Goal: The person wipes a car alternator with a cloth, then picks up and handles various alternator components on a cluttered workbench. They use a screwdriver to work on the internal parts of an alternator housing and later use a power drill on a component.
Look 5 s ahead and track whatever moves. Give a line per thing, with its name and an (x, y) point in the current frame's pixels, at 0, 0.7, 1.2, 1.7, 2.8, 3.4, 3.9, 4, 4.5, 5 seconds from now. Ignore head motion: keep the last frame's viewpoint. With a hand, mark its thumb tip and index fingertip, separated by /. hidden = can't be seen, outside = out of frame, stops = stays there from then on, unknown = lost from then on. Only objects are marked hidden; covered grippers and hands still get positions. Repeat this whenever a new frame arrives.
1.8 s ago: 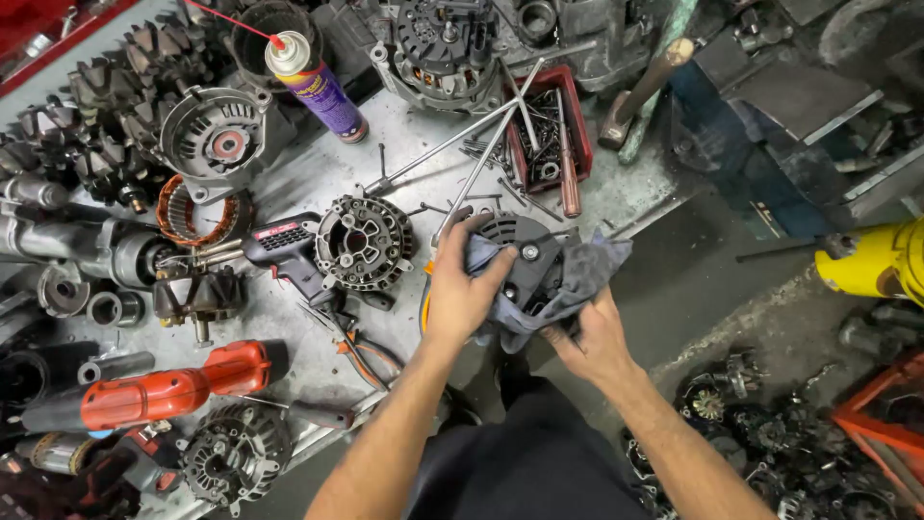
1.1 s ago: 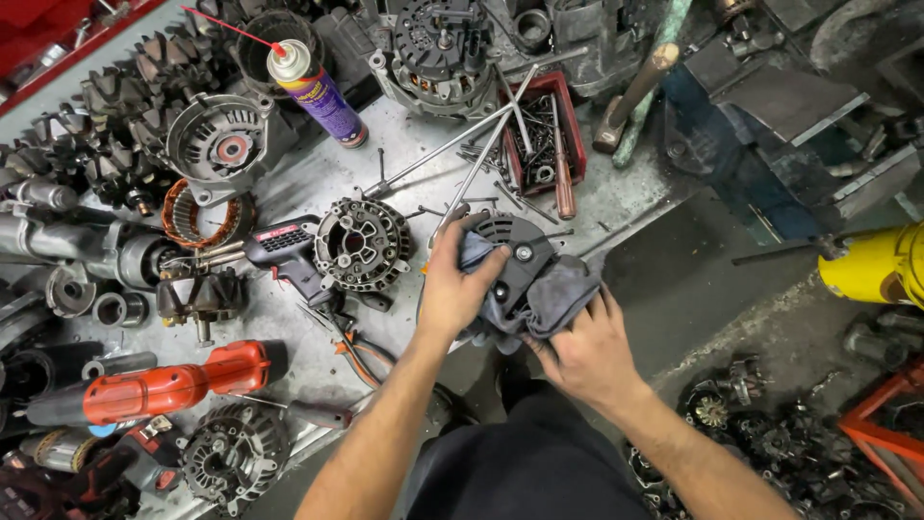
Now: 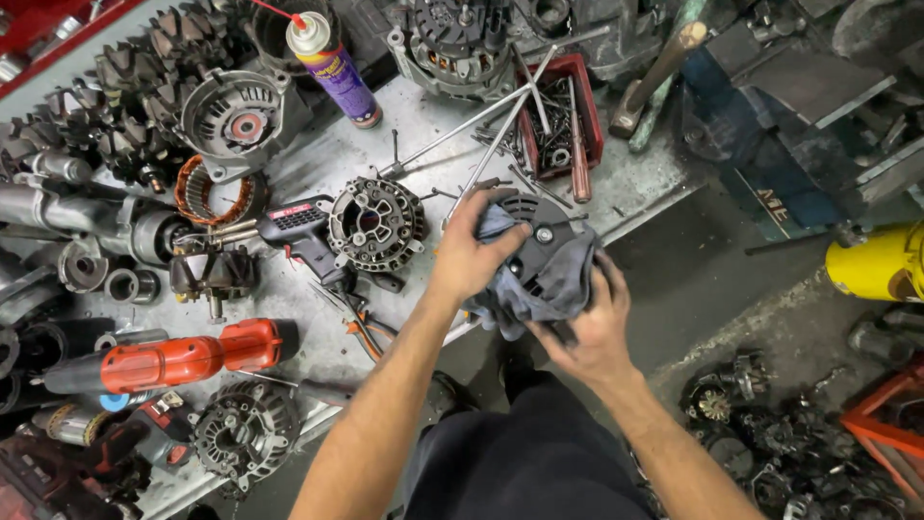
alternator with black rear cover: (528, 246) (529, 244) (530, 244) (538, 255) (512, 273) (532, 255) (546, 236) (548, 235) (532, 228) (554, 235)
blue-grey cloth: (549, 286) (559, 278) (562, 273) (568, 265) (530, 276) (561, 279) (556, 261) (563, 265) (626, 333) (595, 271)
left hand: (526, 231)/(510, 195) (522, 227)/(496, 191) (519, 233)/(485, 201) (521, 241)/(495, 198) (520, 245)/(502, 207) (511, 233)/(505, 198) (556, 244)/(526, 188) (540, 223)/(532, 192) (533, 358)/(513, 351) (567, 233)/(562, 190)
right hand: (530, 322)/(549, 280) (528, 311)/(546, 287) (551, 306)/(551, 286) (543, 308)/(566, 261) (526, 330)/(556, 258) (589, 315)/(621, 252) (580, 251)/(578, 226) (596, 251)/(597, 232) (710, 320)/(704, 304) (580, 316)/(580, 277)

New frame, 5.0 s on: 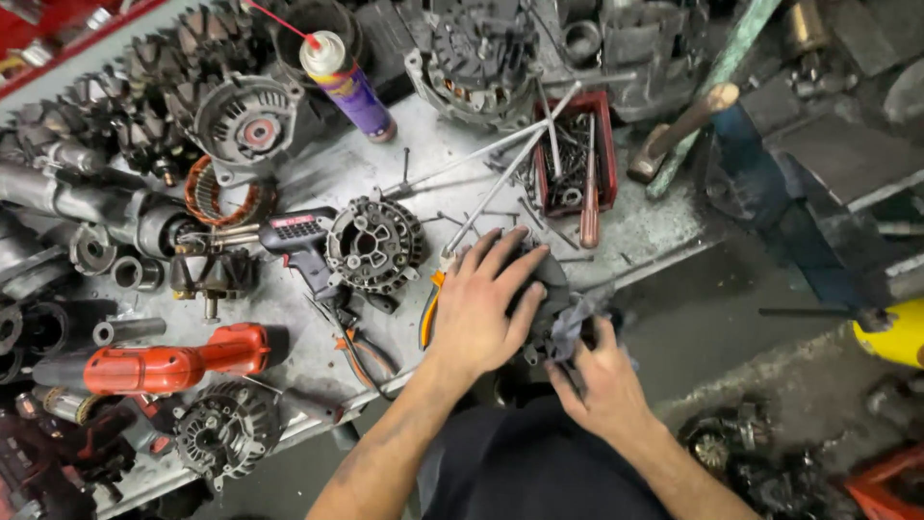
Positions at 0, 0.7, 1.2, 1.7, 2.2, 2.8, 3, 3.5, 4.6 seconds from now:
blue-grey cloth: (575, 326) (572, 340) (565, 339) (532, 395) (593, 332) (567, 350) (558, 378) (579, 347) (629, 444)
left hand: (541, 296)/(542, 251) (531, 285)/(531, 242) (530, 288)/(527, 241) (527, 271)/(505, 235) (524, 257)/(490, 235) (530, 262)/(511, 247) (530, 265)/(511, 247) (529, 265)/(512, 246) (587, 505)/(571, 441)
right hand: (554, 370)/(558, 331) (569, 374)/(576, 309) (548, 375)/(571, 299) (533, 393)/(550, 340) (570, 339)/(586, 339) (547, 370)/(561, 349) (546, 375)/(566, 331) (575, 385)/(585, 336) (691, 476)/(663, 403)

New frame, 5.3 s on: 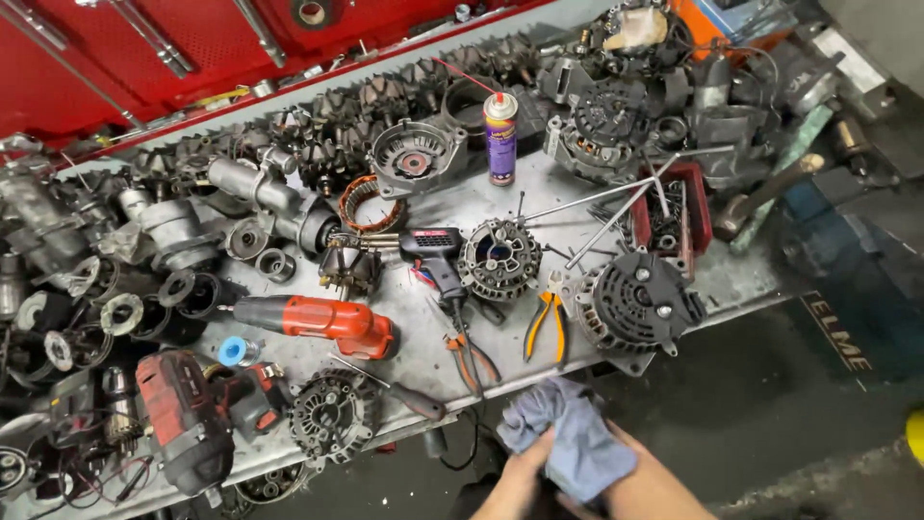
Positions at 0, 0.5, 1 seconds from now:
blue-grey cloth: (569, 433) (597, 462) (683, 203)
left hand: (558, 432)/(576, 416) outside/(588, 503) (450, 498)/(473, 489)
right hand: (572, 490)/(561, 445) (601, 471)/(622, 425) (629, 323)/(636, 303)

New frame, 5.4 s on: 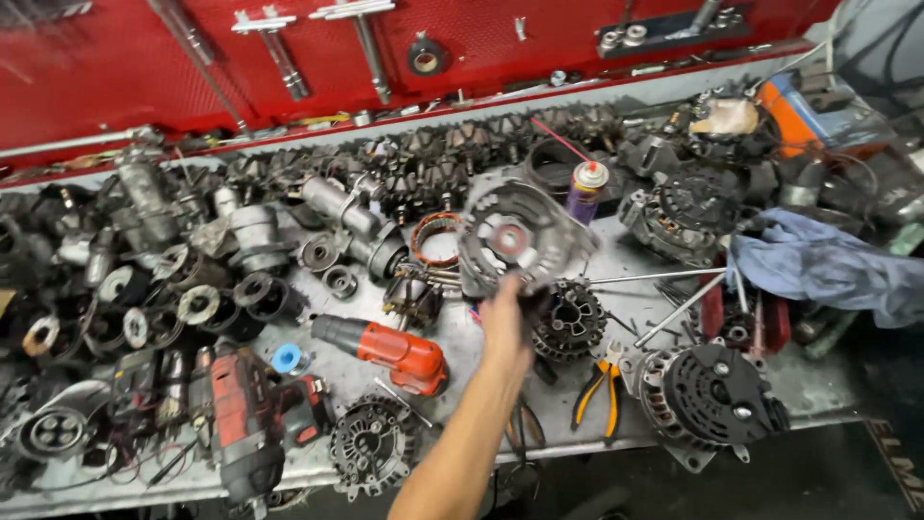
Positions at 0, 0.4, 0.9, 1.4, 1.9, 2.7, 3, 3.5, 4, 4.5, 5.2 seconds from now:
silver alternator housing with red bearing: (517, 235) (604, 373) (601, 466) outside (606, 393) (505, 224) (502, 209) (511, 210) stops
left hand: (518, 277)/(520, 267) (574, 427)/(582, 420) (502, 467)/(563, 447) (550, 500)/(616, 422) (525, 410)/(544, 382) (434, 489)/(445, 487) (433, 494)/(443, 489) (445, 486)/(453, 479) (594, 464)/(592, 457) (688, 490)/(674, 472) (670, 479)/(634, 437)
right hand: (787, 516)/(766, 472) (722, 487)/(682, 436) outside/(657, 495) (685, 465)/(634, 446) (626, 502)/(612, 473) (509, 218)/(500, 247) (486, 218)/(486, 240) (487, 229)/(487, 238) (746, 517)/(719, 499) (793, 438)/(793, 437) (760, 385)/(718, 392)

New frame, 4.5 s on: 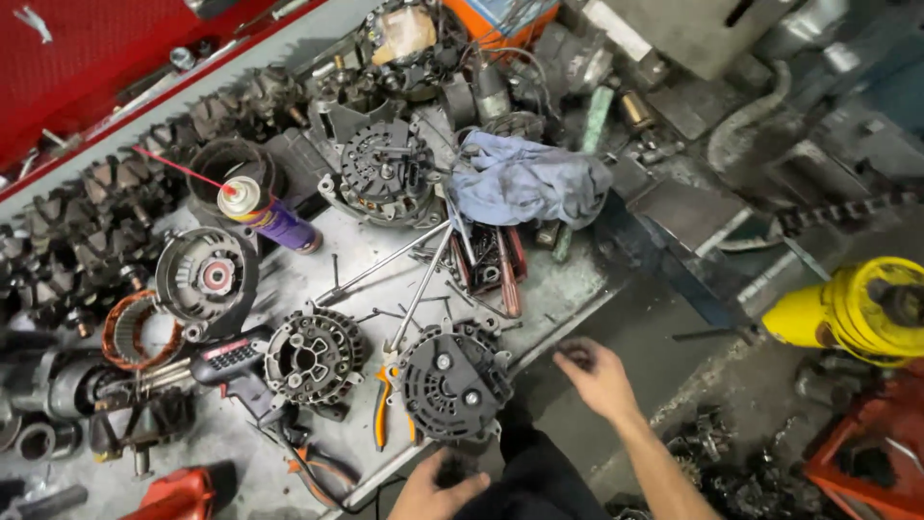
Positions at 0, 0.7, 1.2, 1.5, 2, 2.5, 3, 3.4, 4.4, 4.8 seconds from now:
alternator with black rear cover: (452, 384) (464, 378) (441, 406) (441, 406) (441, 406) (441, 406) (442, 388) (442, 394) (600, 311) (600, 293)
blue-grey cloth: (528, 182) (528, 182) (532, 174) (582, 170) (239, 306) (257, 249) stops
left hand: (483, 481)/(476, 459) (465, 480)/(436, 443) (441, 493)/(416, 458) outside/(329, 480) (99, 363)/(122, 323) (340, 401)/(335, 380) (369, 384)/(399, 384) (381, 383)/(415, 369) (575, 295)/(532, 278) (574, 284)/(524, 262)
right hand: (559, 358)/(562, 352) (515, 332)/(497, 343) (587, 165)/(614, 143) (574, 182)/(595, 155) (381, 517)/(364, 454) (529, 367)/(520, 358) (505, 360)/(482, 354) (494, 372)/(478, 352) (641, 328)/(603, 317) (644, 304)/(604, 291)

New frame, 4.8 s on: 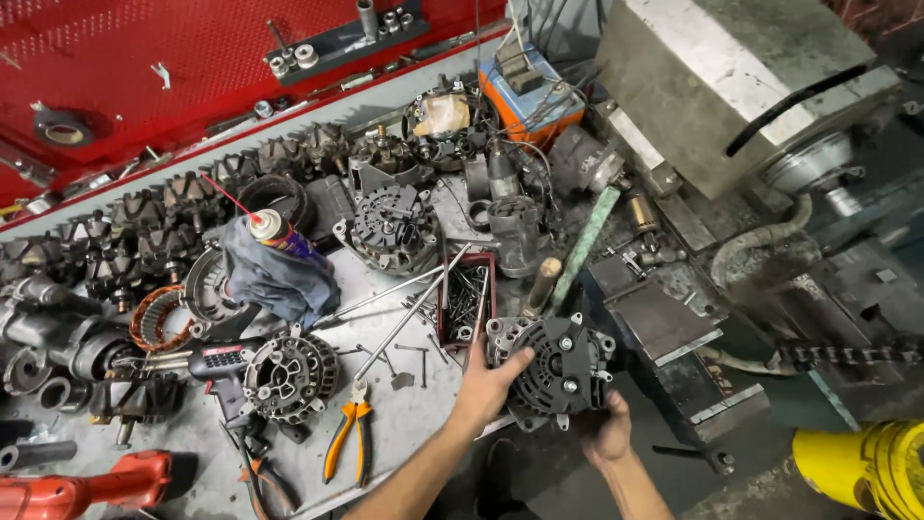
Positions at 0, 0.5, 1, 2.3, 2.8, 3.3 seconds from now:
alternator with black rear cover: (552, 367) (540, 358) (540, 363) (525, 324) (513, 328) (513, 328)
red bin of screws and tools: (466, 299) (466, 299) (466, 299) (466, 299) (443, 302) (464, 288)
left hand: (529, 354)/(493, 326) (514, 345)/(481, 331) (517, 348)/(476, 328) (494, 327)/(468, 314) (459, 355)/(447, 339) (479, 337)/(457, 327)
right hand: (613, 390)/(579, 370) (605, 371)/(573, 356) (611, 396)/(579, 367) (569, 372)/(558, 343) (553, 390)/(557, 381) (542, 468)/(539, 461)

